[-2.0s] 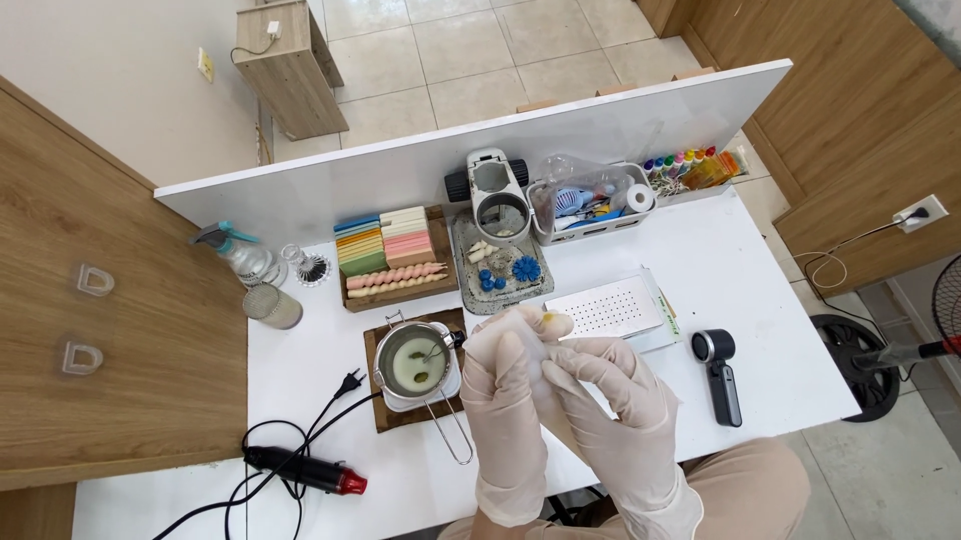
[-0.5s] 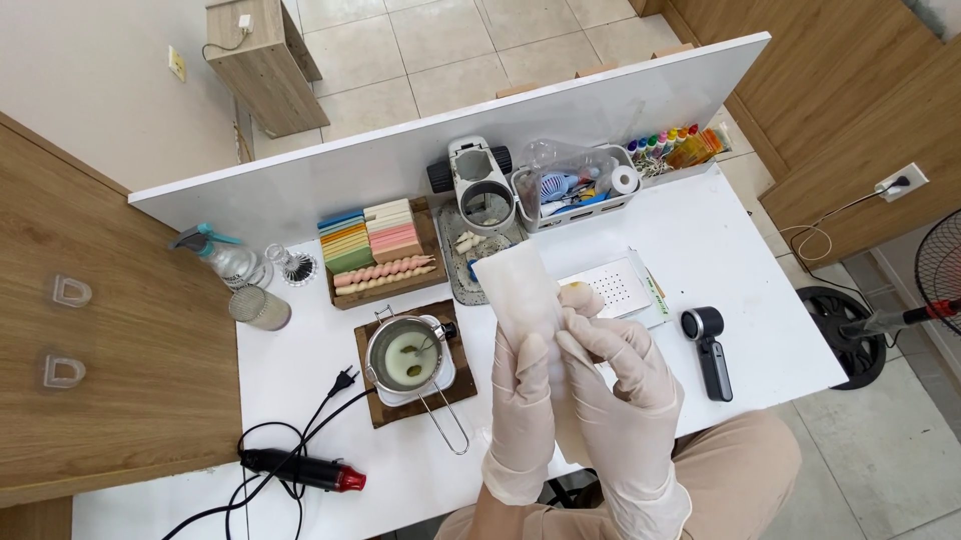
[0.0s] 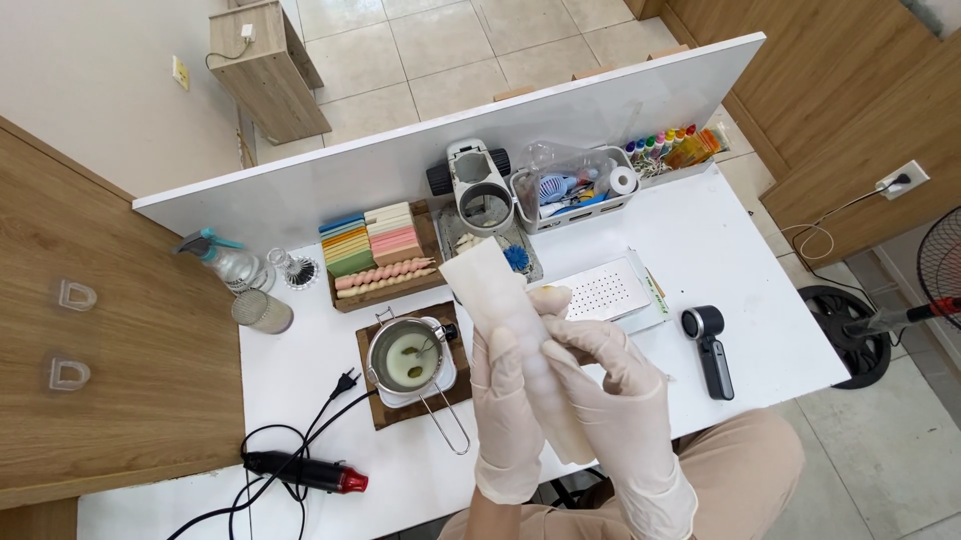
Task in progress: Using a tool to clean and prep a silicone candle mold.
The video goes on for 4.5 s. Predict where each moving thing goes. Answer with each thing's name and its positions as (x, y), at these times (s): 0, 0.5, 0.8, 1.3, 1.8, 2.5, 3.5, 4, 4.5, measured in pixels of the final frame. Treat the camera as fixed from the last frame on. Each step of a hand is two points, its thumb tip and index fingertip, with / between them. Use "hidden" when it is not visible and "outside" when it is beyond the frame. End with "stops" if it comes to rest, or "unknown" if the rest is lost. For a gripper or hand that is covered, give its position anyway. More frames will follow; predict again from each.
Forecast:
translucent white silicone candle mold: (529, 348) (529, 344) (524, 349) (506, 344) (502, 349) (492, 329) (482, 331) (464, 332) (466, 333)
left hand: (503, 334)/(524, 294) (508, 329)/(531, 294) (505, 339)/(528, 300) (488, 331)/(499, 291) (469, 329)/(487, 293) (497, 325)/(498, 289) (482, 323)/(484, 296) (454, 325)/(453, 289) (471, 328)/(461, 291)
right hand: (551, 357)/(553, 327) (549, 353)/(549, 332) (546, 360)/(551, 340) (539, 369)/(538, 345) (533, 374)/(530, 339) (532, 367)/(532, 336) (523, 374)/(526, 355) (527, 383)/(517, 347) (528, 388)/(523, 360)

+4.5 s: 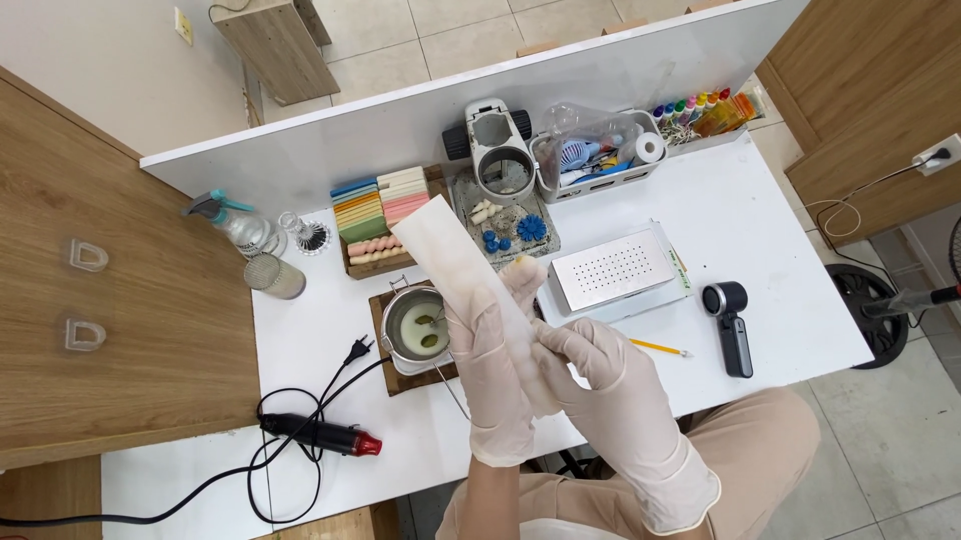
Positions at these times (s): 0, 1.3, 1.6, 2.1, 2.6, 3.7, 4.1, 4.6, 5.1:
translucent white silicone candle mold: (480, 305) (483, 293) (478, 293) (465, 294) (455, 298) (432, 312) (542, 291) (613, 321) (631, 417)
left hand: (486, 299)/(476, 262) (503, 291)/(477, 260) (495, 290)/(458, 260) (486, 285)/(468, 266) (467, 285)/(474, 283) (419, 302)/(437, 281) (500, 278)/(513, 258) (564, 290)/(609, 308) (609, 448)/(630, 384)
right hand: (543, 361)/(539, 333) (557, 355)/(554, 339) (547, 350)/(545, 333) (557, 369)/(546, 344) (546, 367)/(540, 342) (527, 410)/(531, 327) (575, 348)/(624, 282) (589, 361)/(655, 304) (635, 453)/(646, 369)

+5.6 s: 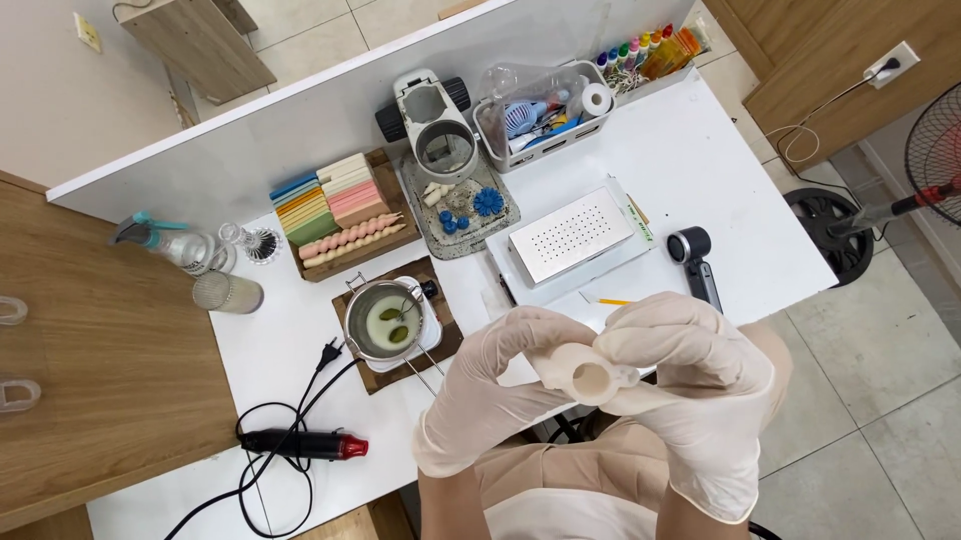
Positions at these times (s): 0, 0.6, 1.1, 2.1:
translucent white silicone candle mold: (583, 374) (564, 321) (606, 340) (581, 301)
left hand: (590, 397)/(583, 343) (580, 360)/(570, 315) (617, 391)/(604, 329) (603, 334)/(577, 297)
right hand: (591, 400)/(616, 352) (575, 344)/(607, 292) (635, 370)/(622, 328) (621, 305)/(593, 313)

